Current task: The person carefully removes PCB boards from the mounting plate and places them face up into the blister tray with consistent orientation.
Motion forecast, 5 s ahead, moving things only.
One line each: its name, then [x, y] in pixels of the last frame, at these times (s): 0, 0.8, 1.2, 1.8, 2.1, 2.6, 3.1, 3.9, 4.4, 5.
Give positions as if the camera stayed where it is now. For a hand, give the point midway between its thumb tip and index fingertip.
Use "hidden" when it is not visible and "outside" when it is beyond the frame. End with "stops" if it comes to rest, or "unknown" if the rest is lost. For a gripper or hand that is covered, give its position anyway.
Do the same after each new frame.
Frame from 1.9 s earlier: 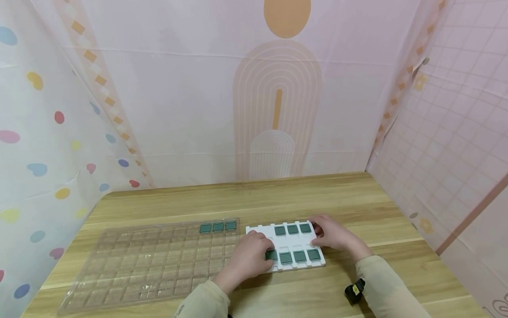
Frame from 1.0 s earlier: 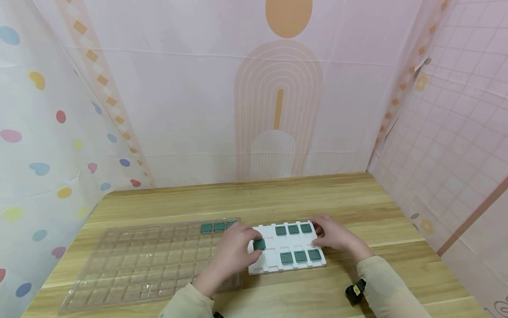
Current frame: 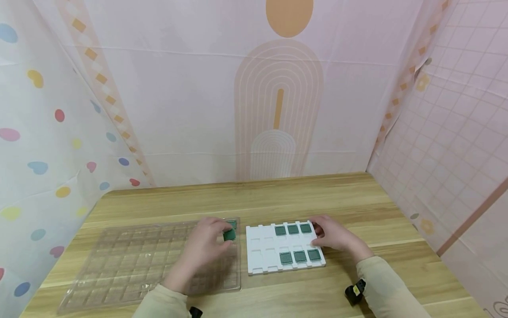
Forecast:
small green square PCB: [229, 235] [209, 230] [204, 230] [203, 233] [203, 235] [203, 236] [204, 237] [205, 238] hidden hidden
left hand: [219, 235] [201, 229] [197, 229] [194, 234] [194, 236] [195, 236] [195, 238] [195, 235] [200, 233] [212, 232]

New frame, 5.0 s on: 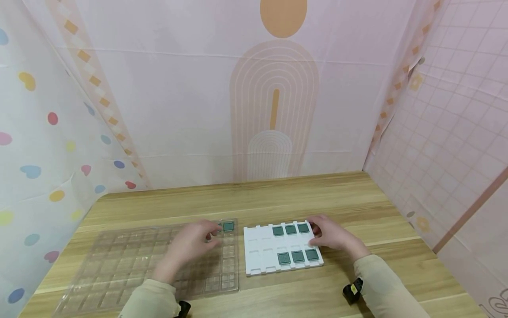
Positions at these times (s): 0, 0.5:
left hand: [210, 234] [221, 235]

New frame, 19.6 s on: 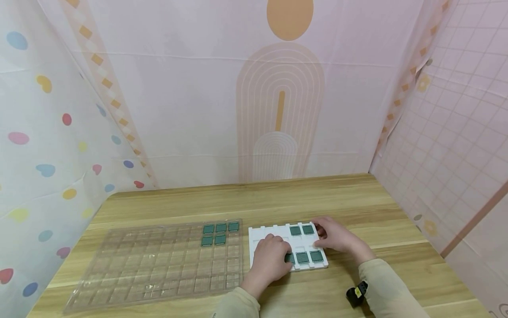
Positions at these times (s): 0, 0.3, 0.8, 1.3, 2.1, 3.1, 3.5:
small green square PCB: [290, 258] [290, 258] [291, 256] [291, 251] [279, 241] [259, 230] hidden
left hand: [277, 258] [279, 257] [280, 255] [280, 250] [269, 240] [250, 229] unknown

